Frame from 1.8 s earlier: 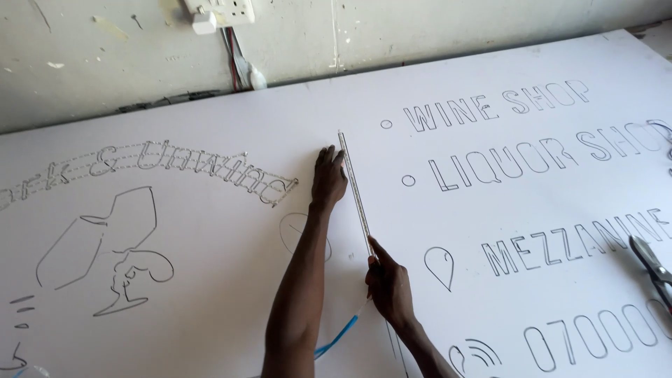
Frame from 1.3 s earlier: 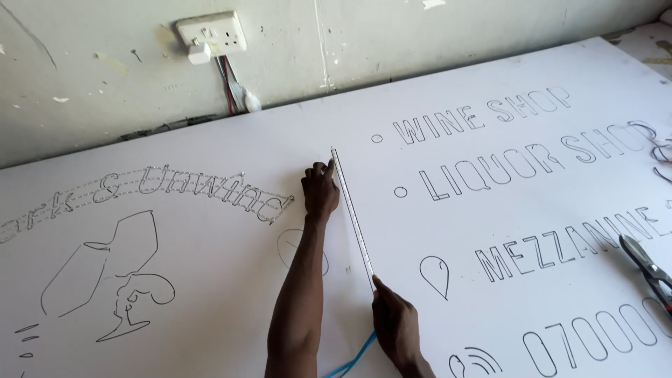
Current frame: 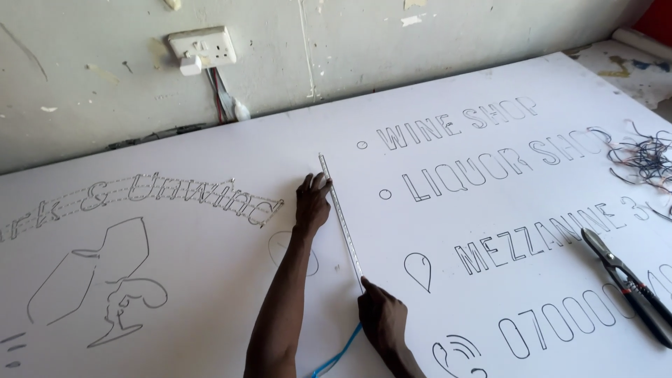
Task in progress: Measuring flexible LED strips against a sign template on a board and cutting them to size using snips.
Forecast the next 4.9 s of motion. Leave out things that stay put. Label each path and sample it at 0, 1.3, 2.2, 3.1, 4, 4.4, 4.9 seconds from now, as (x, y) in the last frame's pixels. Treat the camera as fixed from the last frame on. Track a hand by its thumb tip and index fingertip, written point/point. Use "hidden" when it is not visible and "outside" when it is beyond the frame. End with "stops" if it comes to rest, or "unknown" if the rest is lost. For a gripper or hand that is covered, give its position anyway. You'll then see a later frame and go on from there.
long LED strip with peeling blue backing: (341, 355) (310, 369) (315, 376) (282, 359) outside outside outside
straight length of white LED strip: (353, 254) (354, 254) (354, 255) (354, 253) (356, 266) (357, 269) (364, 283)
left hand: (320, 200)/(330, 180) (329, 221)/(337, 196) (331, 220)/(339, 201) (345, 272)/(356, 250) (350, 308)/(363, 281) (354, 326)/(370, 297) (357, 328)/(372, 300)
right hand: (368, 296)/(362, 279) (366, 284)/(357, 267) (369, 298)/(360, 283) (371, 297)/(361, 277) (388, 361)/(377, 335) (395, 376)/(384, 349) outside

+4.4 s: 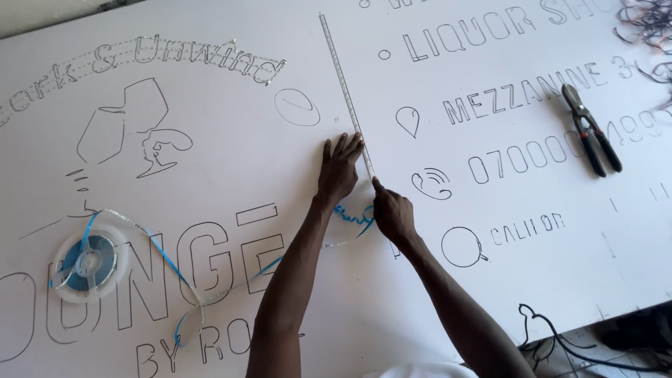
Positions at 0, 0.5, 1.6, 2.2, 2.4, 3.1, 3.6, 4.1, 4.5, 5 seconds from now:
metal snips with black and orange handles: (586, 124) (586, 124) (586, 124) (586, 124) (586, 124) (586, 124) (586, 124) (586, 124) (586, 124) (534, 140)
long LED strip with peeling blue backing: (333, 246) (339, 266) (329, 322) (357, 359) (352, 367) outside outside outside outside outside
straight length of white LED strip: (354, 118) (361, 130) (377, 166) (395, 206) (390, 204) (387, 219) (386, 211) (409, 182) stops
left hand: (350, 165)/(365, 142) (353, 166)/(367, 145) (375, 232)/(385, 212) (404, 263)/(409, 262) (412, 287)/(418, 289) (425, 322)/(431, 328) (424, 325)/(431, 333) (428, 323)/(418, 328) (451, 270)/(433, 254) (484, 225)/(468, 214)
right hand: (381, 196)/(374, 178) (389, 224)/(381, 205) (408, 283)/(399, 264) (432, 357)/(419, 334) (432, 324)/(430, 319) (421, 254)/(401, 231) (415, 254)/(391, 243) (446, 277)/(427, 256) (521, 206)/(526, 187) (528, 160)/(526, 155)

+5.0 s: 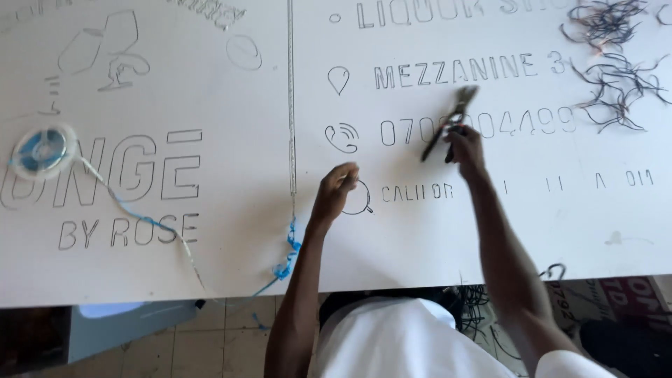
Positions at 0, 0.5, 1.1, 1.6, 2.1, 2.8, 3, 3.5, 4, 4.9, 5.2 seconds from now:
metal snips with black and orange handles: (454, 119) (316, 168) (272, 183) (270, 185) (312, 176) (347, 159) (341, 165) (333, 187) (344, 197) (322, 194) (322, 195)
long LED strip with peeling blue backing: (197, 275) (197, 275) (197, 275) (197, 275) (197, 275) (216, 302) (228, 288) (239, 292) (240, 296) (235, 291) (234, 291)
left hand: (358, 171)/(357, 164) (324, 179)/(325, 179) (280, 192)/(279, 192) (278, 194)/(276, 194) (275, 183)/(279, 174) (303, 212)/(288, 215) (301, 198)/(299, 205) (291, 197)/(285, 199) (295, 203)/(296, 199) stops
right hand: (444, 137)/(446, 133) (350, 184)/(344, 183) (308, 195)/(306, 196) (298, 212)/(291, 193) (309, 236)/(294, 202) (337, 208)/(334, 169) (341, 213)/(333, 180) (347, 225)/(337, 211) (365, 217)/(368, 220) (347, 208)/(354, 211) (344, 207)/(353, 211)

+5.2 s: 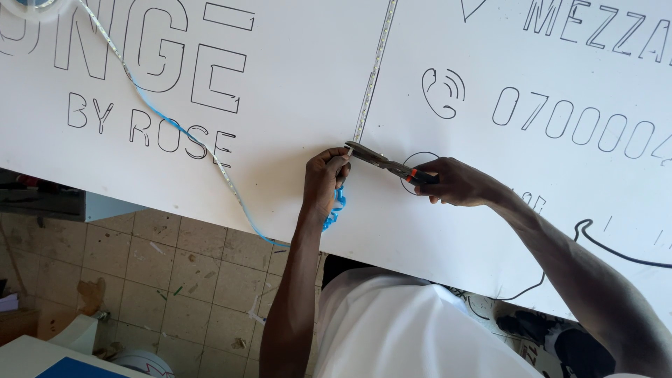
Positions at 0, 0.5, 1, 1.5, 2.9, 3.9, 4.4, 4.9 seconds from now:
metal snips with black and orange handles: (394, 169) (394, 169) (420, 161) (411, 164) (283, 75) (270, 77) stops
white plastic reel of blue-backed LED strip: (34, 4) (34, 4) (34, 4) (34, 4) (34, 4) (34, 4) (34, 4) outside
long LED strip with peeling blue backing: (260, 235) (260, 236) (255, 235) (257, 236) (152, 181) (134, 29) (64, 83) (69, 85)
left hand: (347, 158)/(350, 154) (347, 159)/(350, 155) (348, 128)/(340, 128) (353, 168)/(331, 149) (64, 120)/(66, 78) outside outside outside
right hand: (414, 191)/(421, 196) (419, 192)/(420, 195) (429, 193)/(430, 195) (427, 197)/(418, 172) (270, 105)/(304, 80) (351, 37)/(346, 46) (95, 53)/(93, 44) (22, 79)/(24, 69)

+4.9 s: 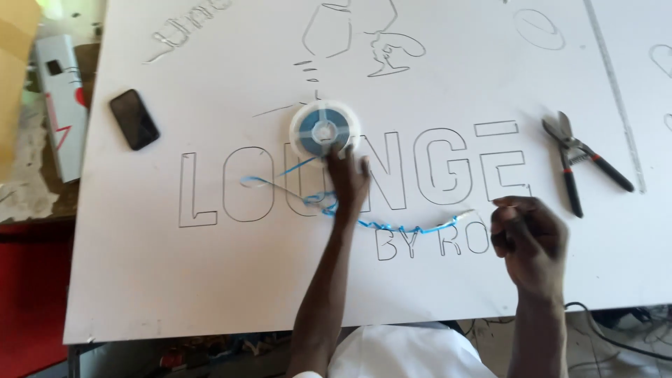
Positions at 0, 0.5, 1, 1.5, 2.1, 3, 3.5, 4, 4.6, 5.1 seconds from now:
white plastic reel of blue-backed LED strip: (324, 131) (534, 162) stops
long LED strip with peeling blue backing: (376, 226) (357, 196) (387, 219) (473, 189) (480, 251) (436, 280) (425, 260) (431, 258) (428, 252) (427, 254)
left hand: (370, 157)/(362, 146) (435, 187)/(435, 175) (396, 229)/(396, 220) (346, 224)/(343, 223) (421, 262)/(421, 251) (424, 286)/(424, 275) (405, 261)/(406, 262) (383, 258)/(384, 260) (381, 256)/(383, 258) (381, 256)/(362, 236)
right hand: (506, 210)/(497, 202) (500, 200)/(498, 173) (430, 247)/(413, 220) (639, 173)/(639, 149) (429, 265)/(420, 252) (441, 290)/(426, 291) (447, 272)/(441, 269) (488, 256)/(487, 255) (478, 252)/(481, 252) (480, 250)/(485, 253)

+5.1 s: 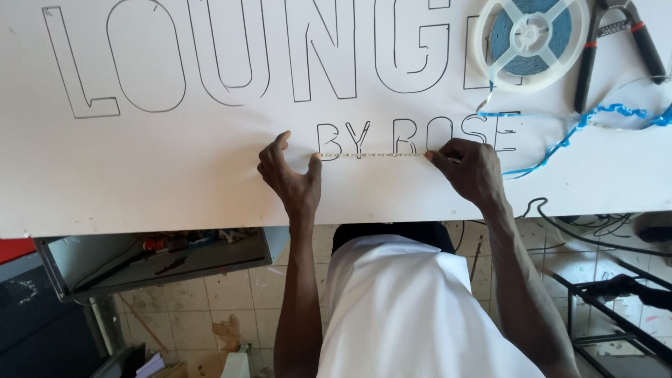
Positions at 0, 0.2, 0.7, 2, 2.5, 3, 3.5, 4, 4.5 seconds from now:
long LED strip with peeling blue backing: (375, 155) (375, 155) (373, 154) (432, 160) (438, 150) (439, 149) (432, 154) (450, 153) (459, 157)
left hand: (315, 159)/(290, 135) (316, 159)/(292, 137) (315, 160)/(306, 148) (442, 176)/(411, 157) (454, 177)/(427, 152) (477, 172)/(444, 150) (501, 171)/(477, 151) (508, 172)/(470, 151) (446, 172)/(415, 154)
right hand: (432, 153)/(439, 157) (433, 152)/(440, 156) (429, 152)/(438, 157) (470, 156)/(467, 160) (484, 145)/(492, 152) (480, 146)/(489, 152) (482, 151)/(494, 156) (507, 143)/(516, 151) (538, 153)/(546, 168)

